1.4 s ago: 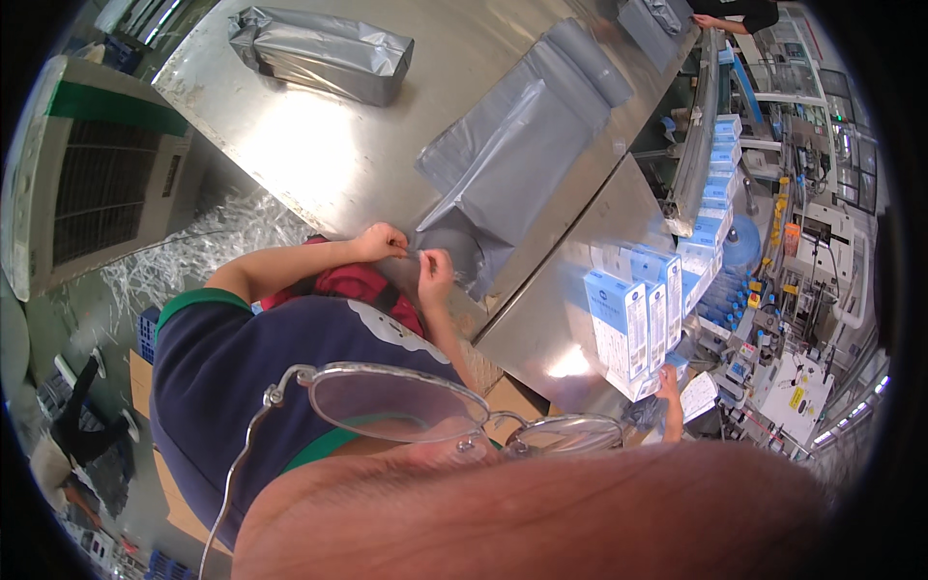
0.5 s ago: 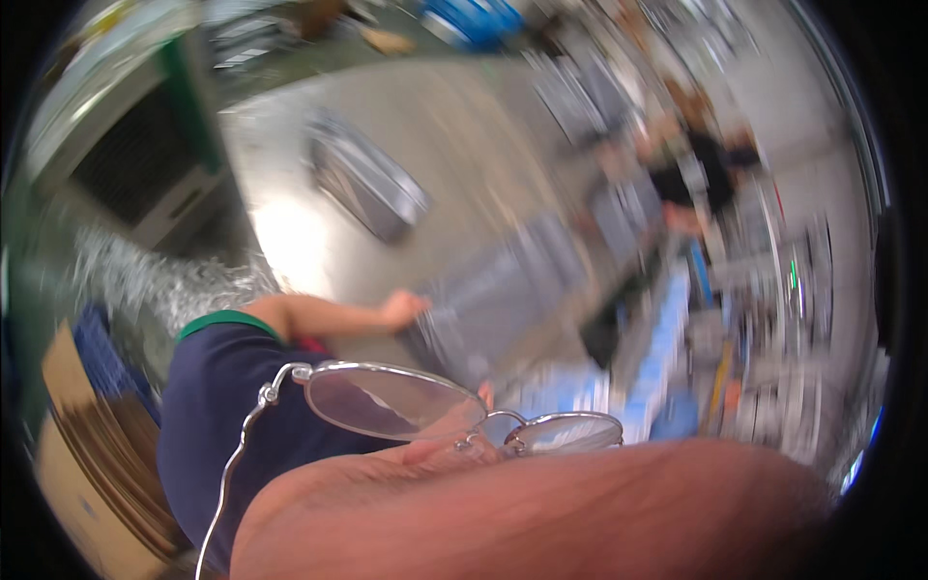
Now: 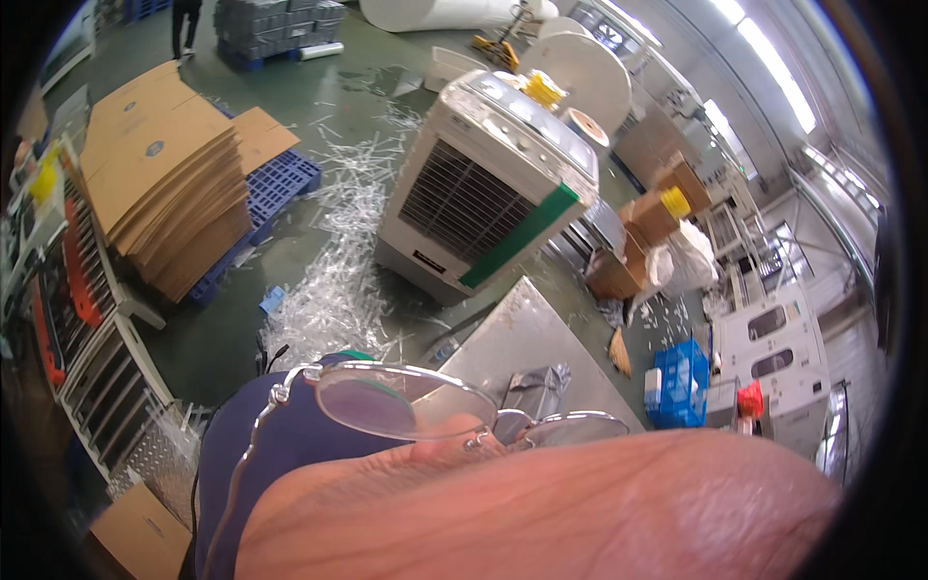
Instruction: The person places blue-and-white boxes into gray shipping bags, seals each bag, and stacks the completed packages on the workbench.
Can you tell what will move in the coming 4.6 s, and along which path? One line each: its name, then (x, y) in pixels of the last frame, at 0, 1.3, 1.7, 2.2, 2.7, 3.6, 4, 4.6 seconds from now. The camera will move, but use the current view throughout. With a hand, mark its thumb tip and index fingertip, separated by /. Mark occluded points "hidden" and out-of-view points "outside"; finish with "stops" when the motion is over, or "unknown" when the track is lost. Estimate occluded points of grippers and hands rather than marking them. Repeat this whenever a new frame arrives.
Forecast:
gray shipping bag: hidden (518, 393) (550, 420) stops
gray shipping bag: hidden hidden (458, 547) (471, 566) (478, 570) (386, 520) (422, 536) (414, 541)
blue-and-white box: hidden outside outside (367, 523) (368, 507) hidden hidden hidden
left hand: (437, 467)/(444, 456) (541, 338)/(554, 359) (433, 459)/(442, 468) (427, 517)/(431, 520) (440, 542)/(445, 539) (356, 447)/(358, 445) (366, 455)/(365, 451) (380, 452)/(393, 470)
right hand: (497, 446)/(506, 443) outside outside (363, 558)/(381, 578) (428, 554)/(446, 568) (310, 506)/(315, 509) (313, 496)/(313, 504) (222, 487)/(238, 490)

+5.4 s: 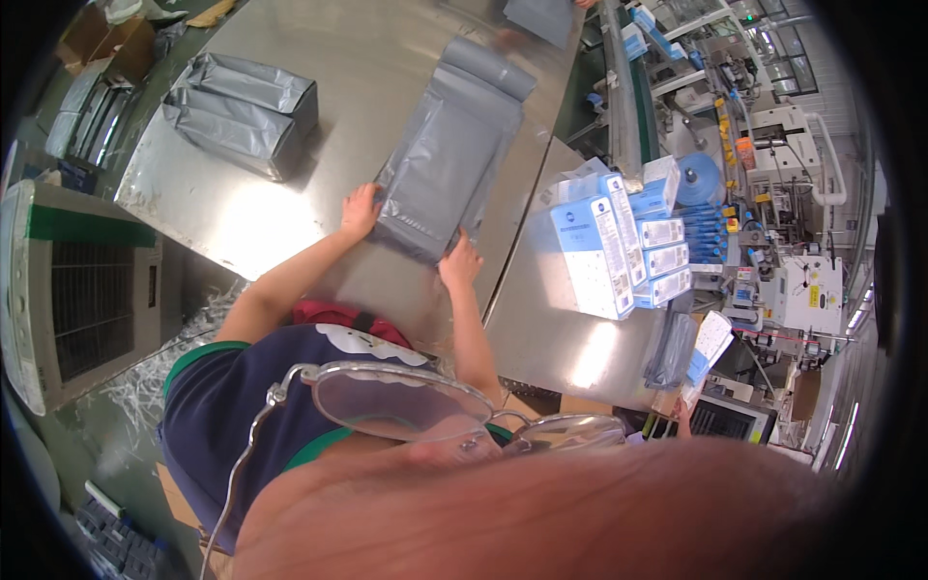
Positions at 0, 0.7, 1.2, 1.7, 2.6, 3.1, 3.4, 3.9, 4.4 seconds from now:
gray shipping bag: (439, 174) (232, 218) (198, 166) stops
gray shipping bag: hidden hidden (439, 151) (449, 145) (413, 209) (418, 194) (418, 199) (426, 171) (408, 192)
blue-and-white box: (592, 257) (580, 242) (417, 267) (392, 271) hidden hidden hidden hidden hidden
left hand: (379, 198)/(373, 196) (223, 221)/(241, 174) (330, 204)/(333, 191) (408, 179)/(405, 176) (341, 275)/(338, 273) (347, 280)/(345, 286) (340, 279)/(342, 275) (355, 223)/(352, 230) (360, 215)/(350, 189)
right hand: (440, 251)/(450, 233) (578, 242)/(607, 204) (463, 256)/(480, 241) (428, 196)/(440, 182) (429, 307)/(430, 303) (352, 275)/(358, 272) (434, 363)/(434, 356) (460, 261)/(461, 263) (445, 245)/(457, 218)

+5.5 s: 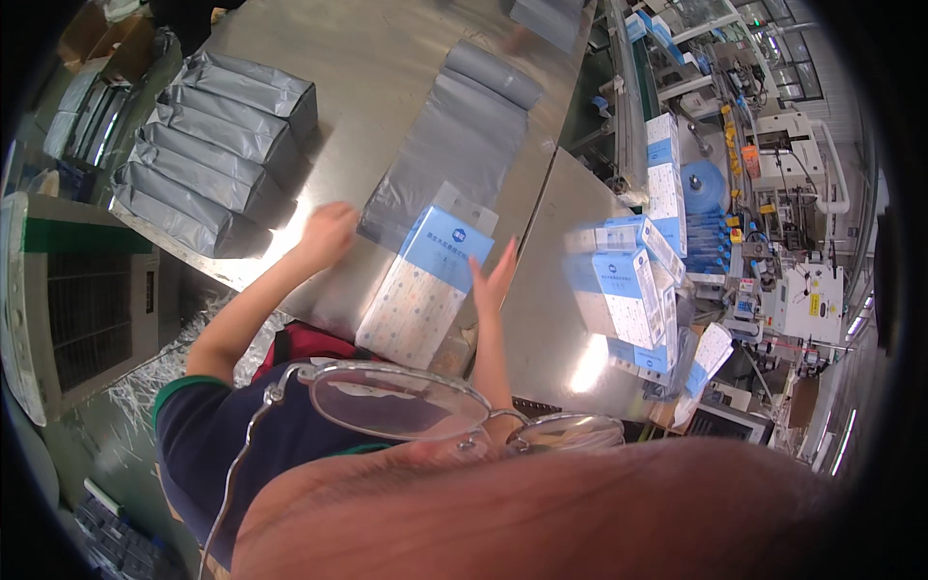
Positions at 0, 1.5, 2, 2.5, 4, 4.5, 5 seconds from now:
gray shipping bag: (442, 159) (432, 221) (430, 216) (437, 205) (169, 224) hidden hidden
gray shipping bag: hidden hidden hidden hidden (449, 182) (449, 182) (463, 155)
blue-and-white box: (631, 294) (631, 294) (631, 294) (631, 294) (631, 294) (600, 308) (427, 274)
left hand: (344, 222)/(357, 207) (351, 284)/(339, 287) (346, 296)/(348, 300) (356, 253)/(366, 247) (156, 211)/(169, 180) (354, 242)/(361, 227) (401, 204)/(407, 196)
right hand: (475, 255)/(507, 239) (418, 343)/(427, 342) (396, 325)/(400, 324) (453, 300)/(456, 291) (506, 250)/(529, 228) (598, 292)/(629, 257) (468, 247)/(484, 222)

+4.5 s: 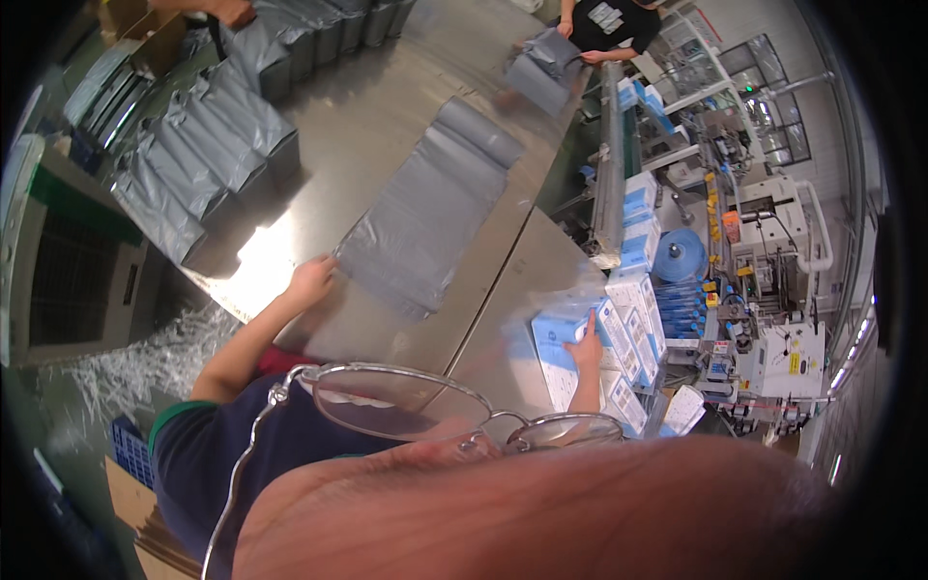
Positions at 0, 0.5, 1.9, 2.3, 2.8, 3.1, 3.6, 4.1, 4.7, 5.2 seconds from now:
gray shipping bag: (157, 210) (157, 210) (157, 210) (157, 210) (157, 210) (157, 210) (157, 210) (157, 210) (223, 129) (236, 134)
gray shipping bag: hidden hidden (165, 208) (165, 208) (165, 208) (165, 208) (165, 208) (165, 208) (202, 159) (213, 165)
gray shipping bag: (420, 232) (444, 204) (406, 259) (411, 251) (410, 252) (428, 231) (412, 236) (280, 139) (245, 94) (269, 109)
blue-and-white box: (566, 360) (392, 307) hidden hidden hidden hidden hidden hidden hidden hidden
blue-and-white box: hidden (590, 356) (590, 356) (590, 356) (590, 356) (590, 356) (590, 356) (590, 356) (590, 356) (572, 397)
left hand: (332, 273)/(340, 260) (382, 246)/(389, 240) (326, 314)/(319, 308) (324, 317)/(321, 322) (336, 287)/(351, 287) (369, 251)/(363, 260) (386, 270)/(377, 240) (187, 254)/(175, 261) (223, 176)/(232, 178) (276, 282)/(275, 278)
right hand: (567, 348)/(600, 315) (440, 293)/(458, 272) (381, 379)/(389, 379) (342, 315)/(347, 314) (421, 351)/(419, 338) (441, 307)/(441, 315) (434, 308)/(425, 285) (312, 170)/(325, 123) (276, 153)/(281, 126) (558, 394)/(582, 359)

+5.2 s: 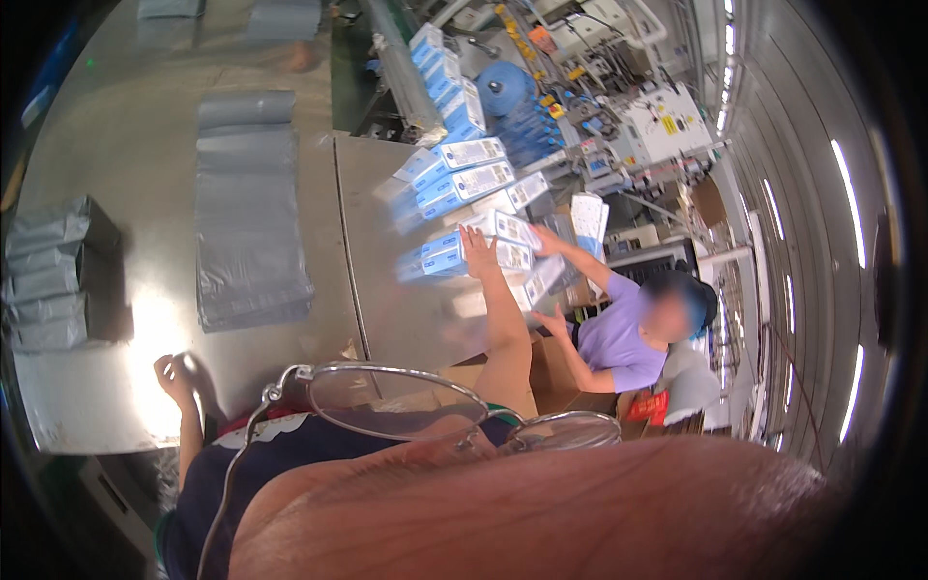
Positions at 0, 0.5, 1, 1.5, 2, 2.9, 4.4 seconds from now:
gray shipping bag: (251, 232) (260, 224) (259, 186) (252, 221) (250, 250) (248, 236) (58, 333)
blue-and-white box: (476, 254) (359, 258) (272, 334) (272, 334) hidden hidden hidden
blue-and-white box: (464, 190) (464, 190) (464, 190) (464, 190) (464, 190) (464, 190) (357, 243)
left hand: (173, 358)/(169, 356) (225, 299)/(223, 283) (245, 235)/(245, 230) (228, 316)/(225, 315) (222, 357)/(216, 365) (205, 320)/(215, 311) (178, 289)/(177, 275)
right hand: (464, 260)/(462, 217) (380, 214)/(381, 187) (280, 242)/(283, 212) (309, 288)/(309, 282) (310, 366)/(315, 360) (311, 307)/(300, 301) (381, 218)/(389, 176)

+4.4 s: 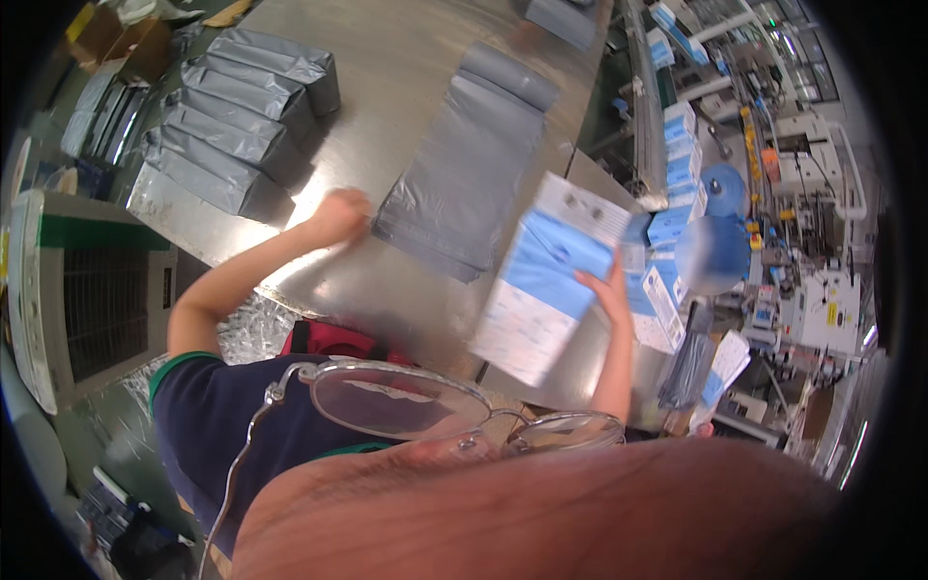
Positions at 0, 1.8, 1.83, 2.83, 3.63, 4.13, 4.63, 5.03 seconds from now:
gray shipping bag: (457, 181) (443, 220) (442, 220) (455, 197) (250, 289) (189, 232) stops
gray shipping bag: hidden hidden hidden hidden (457, 204) (457, 204) (475, 168) (476, 172)
blue-and-white box: hidden hidden hidden (657, 293) (621, 300) (539, 291) (423, 295) (420, 292)
left hand: (356, 215)/(363, 204) (360, 299)/(360, 305) (361, 299)/(361, 305) (385, 201)/(385, 202) (223, 300)/(236, 255) (371, 247)/(376, 237) (436, 202)/(436, 197) (418, 216)/(417, 208)
right hand: (573, 276)/(598, 242) (368, 293)/(374, 287) (371, 291)/(377, 288) (444, 277)/(458, 252) (620, 310)/(642, 272) (573, 257)/(583, 236) (483, 231)/(488, 224) (492, 251)/(505, 241)

